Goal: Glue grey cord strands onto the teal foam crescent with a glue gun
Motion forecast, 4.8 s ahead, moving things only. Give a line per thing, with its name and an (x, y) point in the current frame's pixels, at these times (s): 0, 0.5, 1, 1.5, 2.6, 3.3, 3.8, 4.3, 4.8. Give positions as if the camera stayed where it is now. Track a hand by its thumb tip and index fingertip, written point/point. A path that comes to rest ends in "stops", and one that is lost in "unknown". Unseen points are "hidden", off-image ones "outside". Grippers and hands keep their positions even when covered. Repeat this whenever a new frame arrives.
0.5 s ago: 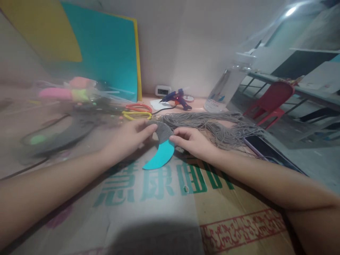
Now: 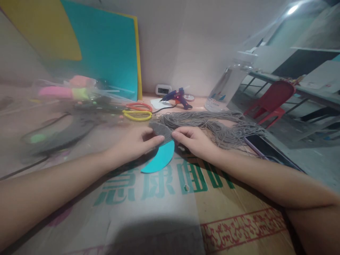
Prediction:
left hand: (165, 137)/(153, 146) (165, 137)/(152, 148) (164, 133)/(151, 144) (166, 138)/(154, 148) (165, 138)/(153, 148) (166, 143)/(151, 148) (166, 142)/(151, 148) (166, 141)/(153, 146) (165, 140)/(160, 145)
right hand: (171, 134)/(176, 144) (172, 131)/(176, 141) (171, 139)/(169, 120) (170, 143)/(165, 134) (173, 135)/(169, 137) (170, 138)/(174, 144) (172, 136)/(175, 142) (172, 136)/(175, 141) (175, 128)/(170, 128)

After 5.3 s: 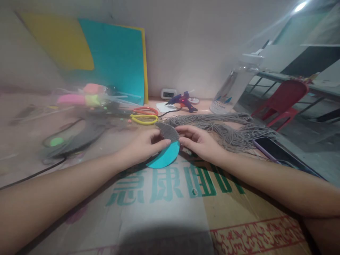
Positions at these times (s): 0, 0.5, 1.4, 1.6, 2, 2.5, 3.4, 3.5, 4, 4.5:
right hand: (178, 139)/(174, 132) (178, 138)/(180, 142) (178, 139)/(180, 144) (178, 139)/(180, 145) (178, 138)/(181, 144) (177, 141)/(179, 145) (178, 140)/(181, 146) (178, 138)/(181, 145) (178, 138)/(182, 143) (180, 136)/(182, 141)

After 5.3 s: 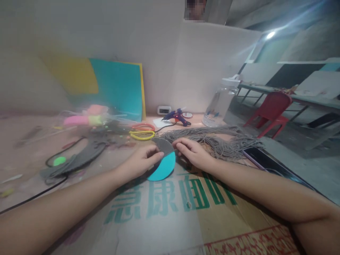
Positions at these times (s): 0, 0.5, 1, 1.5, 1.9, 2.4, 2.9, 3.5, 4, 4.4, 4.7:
right hand: (176, 145)/(173, 148) (174, 151)/(175, 154) (174, 151)/(174, 154) (174, 151)/(174, 154) (173, 151)/(174, 154) (173, 151)/(174, 154) (174, 151)/(175, 154) (173, 154)/(171, 150) (171, 154)/(174, 154) stops

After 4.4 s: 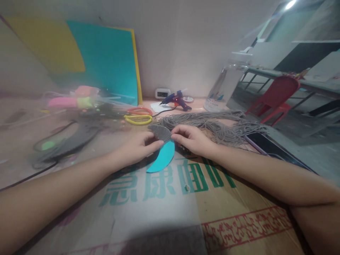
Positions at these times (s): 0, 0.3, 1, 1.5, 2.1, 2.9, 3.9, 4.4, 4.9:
left hand: (164, 142)/(155, 150) (164, 143)/(155, 150) (165, 143)/(154, 151) (165, 143)/(153, 151) (165, 144)/(156, 151) (163, 141)/(159, 145) (163, 142)/(160, 146) (162, 137)/(156, 142) (163, 138)/(155, 144)

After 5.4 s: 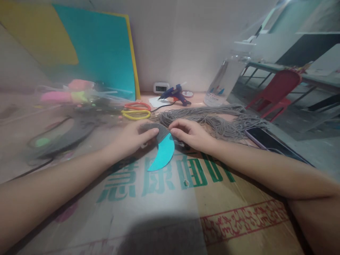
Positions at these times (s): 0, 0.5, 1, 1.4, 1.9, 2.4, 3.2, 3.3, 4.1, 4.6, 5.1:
teal foam crescent partly covered in grey cord: (166, 140) (168, 126) (169, 136) (172, 142) (164, 118) (169, 122) (171, 126) (170, 125) (172, 127) (173, 128) (164, 116)
dark blue glue gun: (175, 93) (175, 93) (175, 93) (175, 93) (175, 93) (175, 93) (175, 93) (175, 93) (174, 92) (176, 91) (209, 90)
left hand: (159, 130)/(155, 134) (158, 130)/(153, 130) (157, 131)/(152, 136) (162, 136)/(161, 136) (147, 119)/(152, 115) (148, 126)/(159, 121) (160, 133)/(158, 134) (160, 132)/(158, 133) (160, 134)/(160, 136) (160, 135)/(161, 138) (155, 127)/(156, 127)
right hand: (170, 131)/(170, 132) (175, 124)/(179, 118) (176, 124)/(169, 122) (173, 131)/(167, 131) (182, 133)/(180, 139) (175, 122)/(173, 113) (177, 122)/(176, 110) (177, 121)/(175, 110) (184, 102)/(182, 94) (175, 100)/(179, 103) (195, 101)/(195, 106)

